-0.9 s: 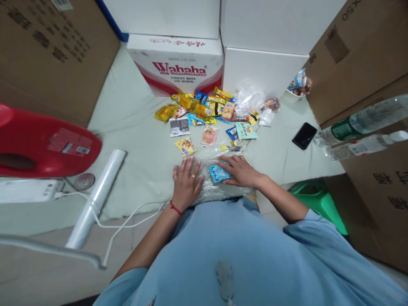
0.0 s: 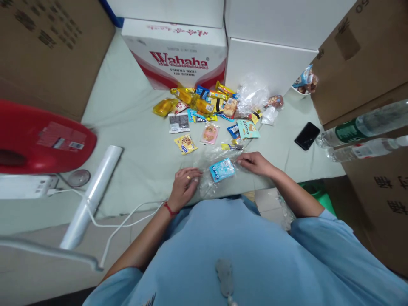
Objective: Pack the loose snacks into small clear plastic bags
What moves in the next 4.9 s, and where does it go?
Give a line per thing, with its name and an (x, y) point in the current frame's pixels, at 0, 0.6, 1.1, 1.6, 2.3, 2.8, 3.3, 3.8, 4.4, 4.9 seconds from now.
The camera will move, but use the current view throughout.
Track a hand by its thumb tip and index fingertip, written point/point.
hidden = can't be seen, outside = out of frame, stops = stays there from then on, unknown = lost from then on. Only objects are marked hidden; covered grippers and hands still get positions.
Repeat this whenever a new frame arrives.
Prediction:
blue snack packet: (222, 170) (222, 170) (222, 170) (219, 167) (220, 164) (225, 167) (226, 166) (221, 170) (224, 162) (228, 163)
clear plastic wrap: (221, 175) (219, 165) (224, 165) (220, 163) (221, 164) (230, 167) (233, 172) (221, 167) (223, 161) (229, 162)
left hand: (196, 181)/(202, 177) (196, 169)/(194, 175) (203, 166)/(196, 154) (199, 162)/(197, 164) (196, 159)/(195, 159) (216, 167)/(223, 163) (221, 175)/(228, 167) (217, 180)/(224, 174) (206, 163)/(204, 156) (229, 162)/(225, 156)
right hand: (238, 162)/(236, 165) (238, 161)/(241, 166) (217, 151)/(205, 142) (221, 175)/(222, 177) (209, 177)/(205, 178) (212, 184)/(204, 185) (242, 181)/(243, 181) (216, 154)/(215, 158) (222, 156)/(220, 155) (232, 165)/(230, 153)

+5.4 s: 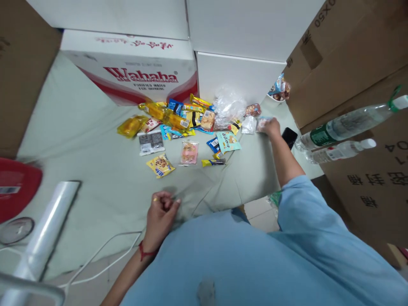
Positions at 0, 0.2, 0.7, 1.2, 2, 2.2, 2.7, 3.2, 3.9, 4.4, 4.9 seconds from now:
blue snack packet: (251, 135) (263, 121) (262, 126) stops
clear plastic wrap: (251, 135) (263, 121) (262, 126) stops
clear plastic wrap: (249, 125) (249, 125) (250, 133) (187, 177) (188, 174) (188, 176) (189, 193) (188, 200) (185, 200) (187, 198) (182, 190)
left hand: (179, 199)/(171, 197) (170, 204)/(159, 212) (192, 195)/(188, 189) (193, 178)/(189, 178) (171, 174)/(169, 177) (171, 175)/(170, 177) (170, 178)/(161, 177) (190, 178)/(187, 183) (188, 187)/(186, 188) (157, 195)/(153, 196) (204, 198)/(193, 187)

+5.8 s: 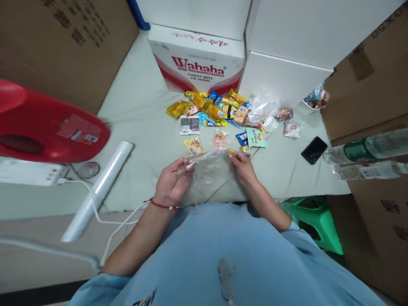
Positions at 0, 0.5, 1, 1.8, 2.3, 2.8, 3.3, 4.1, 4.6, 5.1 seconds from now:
clear plastic wrap: (210, 173) (184, 174) (156, 170) (196, 174) stops
pink snack packet: (221, 139) (221, 139) (221, 139) (221, 139) (228, 134) (199, 175) (197, 182) stops
yellow snack packet: (193, 146) (193, 146) (193, 146) (193, 146) (193, 146) (193, 146) (195, 148) (209, 174) (203, 173) (207, 178)
mint green snack packet: (256, 137) (256, 137) (256, 137) (256, 137) (261, 131) (265, 126) stops
left hand: (183, 161)/(183, 159) (162, 164)/(161, 161) (127, 163)/(109, 152) (187, 179)/(189, 167) (188, 183)/(189, 167) stops
right hand: (228, 156)/(229, 156) (216, 153)/(216, 154) (202, 161)/(209, 153) (230, 138)/(235, 141) (231, 132)/(234, 131) (201, 182)/(202, 181) (196, 141)/(198, 141) (222, 170)/(217, 170) (203, 181)/(200, 166) (208, 184)/(203, 174)

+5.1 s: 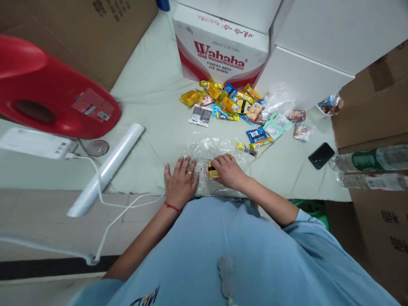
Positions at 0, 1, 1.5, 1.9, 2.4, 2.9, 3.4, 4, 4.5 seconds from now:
clear plastic wrap: (215, 167) (215, 167) (223, 166) (219, 161) (225, 158) (226, 153) (216, 151) (214, 154) (210, 158)
pink snack packet: (210, 173) (210, 164) stops
left hand: (197, 174)/(198, 160) (186, 184)/(196, 169) (198, 177)/(194, 158) (185, 152)/(184, 157) (203, 155)/(202, 157) (190, 166)/(197, 155) (192, 155)/(189, 155) (193, 156)/(188, 150) (190, 160)/(192, 150)
right hand: (215, 176)/(211, 166) (230, 185)/(222, 170) (240, 187)/(236, 187) (244, 183)/(239, 184) (244, 182)/(240, 184) (243, 164)/(242, 168) (244, 156)/(248, 162) (222, 142)/(219, 142) (222, 170)/(211, 169)

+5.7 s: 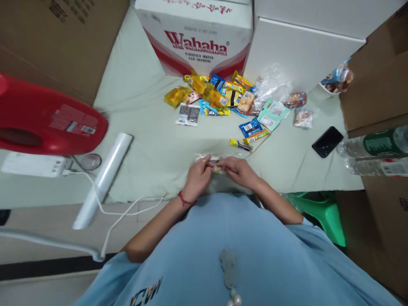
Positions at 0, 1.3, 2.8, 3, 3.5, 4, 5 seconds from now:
clear plastic wrap: (215, 163) (206, 154) (292, 116) (292, 116) (292, 116) (291, 123) (307, 111)
pink snack packet: (214, 163) (206, 155) (292, 116) (292, 116) (292, 116) (291, 123) (307, 111)
yellow snack packet: (217, 166) (207, 155) hidden (293, 120) (293, 120) (293, 123) (307, 112)
clear plastic wrap: hidden hidden (285, 85) (231, 144) (225, 151) (206, 163) (207, 165)
wrapped brown snack bundle: (296, 99) (296, 99) (296, 99) (296, 99) (296, 99) (296, 99) (318, 97)
left hand: (210, 166)/(215, 157) (185, 173)/(184, 166) (192, 173)/(194, 171) (216, 169)/(210, 155) (218, 151)/(217, 153) (195, 160)/(194, 162) (198, 164)/(195, 166)
right hand: (223, 167)/(213, 167) (212, 163)/(205, 157) (285, 78)/(276, 85) (232, 140)/(234, 145) (240, 146)/(236, 148) (299, 113)/(308, 100) (317, 97)/(318, 94)

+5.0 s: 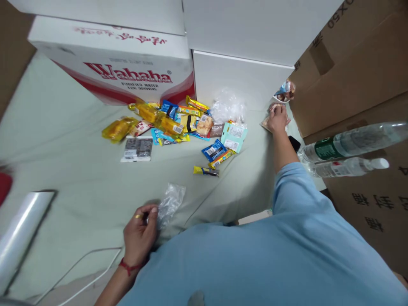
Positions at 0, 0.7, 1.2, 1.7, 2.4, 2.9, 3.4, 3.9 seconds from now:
clear plastic wrap: (268, 123) (273, 107) (268, 113) stops
pink snack packet: (268, 123) (273, 107) (268, 113) stops
yellow snack packet: (267, 125) (273, 109) (267, 115) stops
clear plastic wrap: (170, 204) (173, 192) (163, 195) (167, 197) (173, 195) (172, 190) (169, 195) (165, 198)
left hand: (155, 209)/(156, 208) (158, 202)/(158, 203) (157, 202)/(160, 201) (133, 210)/(149, 205) (134, 192)/(130, 196) (123, 197)/(120, 199) (131, 206)/(122, 205) (127, 210)/(117, 214)
right hand: (273, 111)/(274, 108) (282, 95)/(281, 92) (175, 198)/(180, 193) (172, 202)/(178, 200) (205, 211)/(198, 211) (223, 174)/(222, 167) (169, 172)/(167, 169) (156, 176)/(146, 176)

